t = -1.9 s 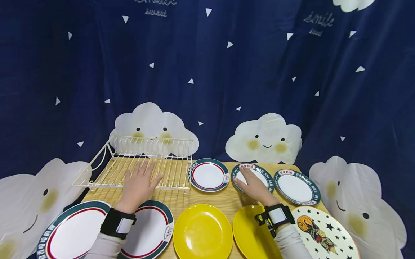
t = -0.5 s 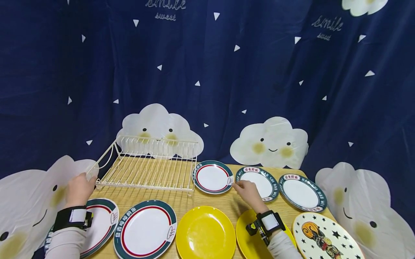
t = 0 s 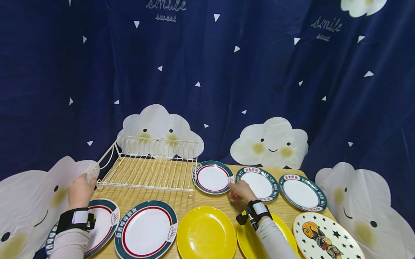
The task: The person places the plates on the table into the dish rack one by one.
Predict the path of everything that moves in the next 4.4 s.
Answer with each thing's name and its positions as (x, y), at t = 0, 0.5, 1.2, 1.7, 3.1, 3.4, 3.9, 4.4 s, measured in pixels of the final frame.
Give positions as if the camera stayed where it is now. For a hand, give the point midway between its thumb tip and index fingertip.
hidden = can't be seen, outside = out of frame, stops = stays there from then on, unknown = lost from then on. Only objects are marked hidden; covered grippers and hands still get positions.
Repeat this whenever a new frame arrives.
small white plate with teal rim and red ring: (213, 178) (213, 178) (215, 176) (223, 172) (197, 154) (192, 157) (189, 165) (190, 166)
right hand: (231, 188) (230, 189) (232, 182) (238, 176) (209, 151) (202, 151) (196, 154) (198, 159)

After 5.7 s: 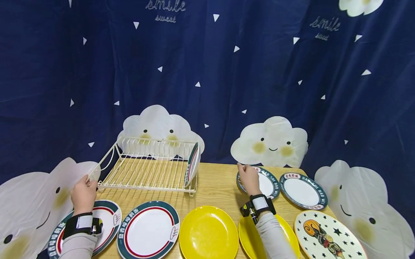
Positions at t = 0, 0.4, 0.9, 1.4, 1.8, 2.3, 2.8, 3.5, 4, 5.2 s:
small white plate with lettered teal rim: (261, 183) (261, 183) (261, 183) (261, 183) (258, 183) (258, 182) (258, 180) (258, 178) (251, 164) (205, 137)
right hand: (241, 169) (263, 179) (276, 188) (279, 195) (277, 198) (276, 196) (277, 191) (277, 184) (272, 170) (227, 133)

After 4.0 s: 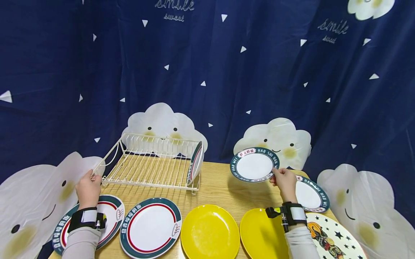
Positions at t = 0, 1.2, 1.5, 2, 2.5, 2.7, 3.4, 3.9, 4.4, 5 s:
small white plate with lettered teal rim: (255, 165) (210, 136) (200, 139) (192, 150) (191, 159) (190, 161) (188, 165) (189, 164) stops
right hand: (275, 171) (232, 133) (219, 133) (205, 142) (199, 147) (197, 149) (196, 154) (197, 154) (199, 153) (233, 151)

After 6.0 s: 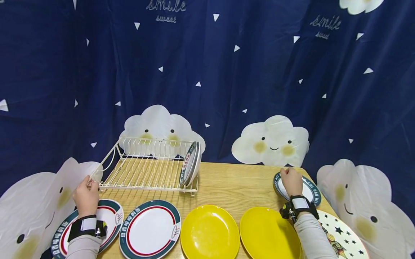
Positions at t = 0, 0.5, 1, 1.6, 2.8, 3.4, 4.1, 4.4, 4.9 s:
small white plate with lettered teal rim: (300, 189) (300, 189) (300, 189) (298, 188) (299, 186) (296, 182) (290, 170) (282, 158) (261, 141)
right hand: (286, 172) (311, 186) (321, 196) (323, 201) (322, 202) (321, 192) (314, 179) (307, 165) (287, 146)

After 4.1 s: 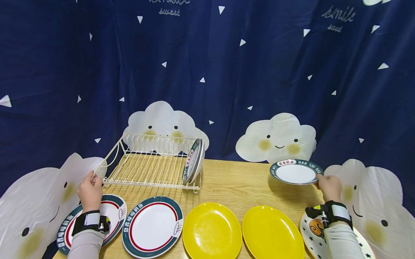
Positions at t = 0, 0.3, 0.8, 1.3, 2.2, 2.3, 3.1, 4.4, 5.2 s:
small white plate with lettered teal rim: (296, 172) (289, 159) (266, 142) (234, 133) (194, 146) (190, 150) (184, 160) (183, 162) (182, 164)
right hand: (320, 179) (314, 166) (294, 145) (262, 130) (211, 138) (206, 141) (195, 151) (191, 149) (190, 153)

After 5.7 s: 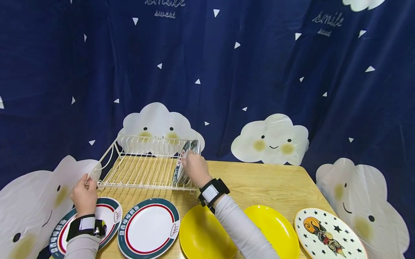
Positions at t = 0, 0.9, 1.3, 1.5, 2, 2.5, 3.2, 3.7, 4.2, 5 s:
white wire dish rack: (150, 165) (150, 165) (150, 165) (150, 165) (150, 164) (152, 165) (161, 166) (173, 166) (185, 167) (206, 169)
left hand: (89, 177) (89, 177) (90, 177) (90, 177) (90, 177) (94, 177) (106, 178) (118, 179) (132, 181) (156, 183)
right hand: (188, 158) (209, 169) (208, 176) (204, 178) (199, 182) (203, 183) (213, 185) (223, 185) (235, 187) (257, 189)

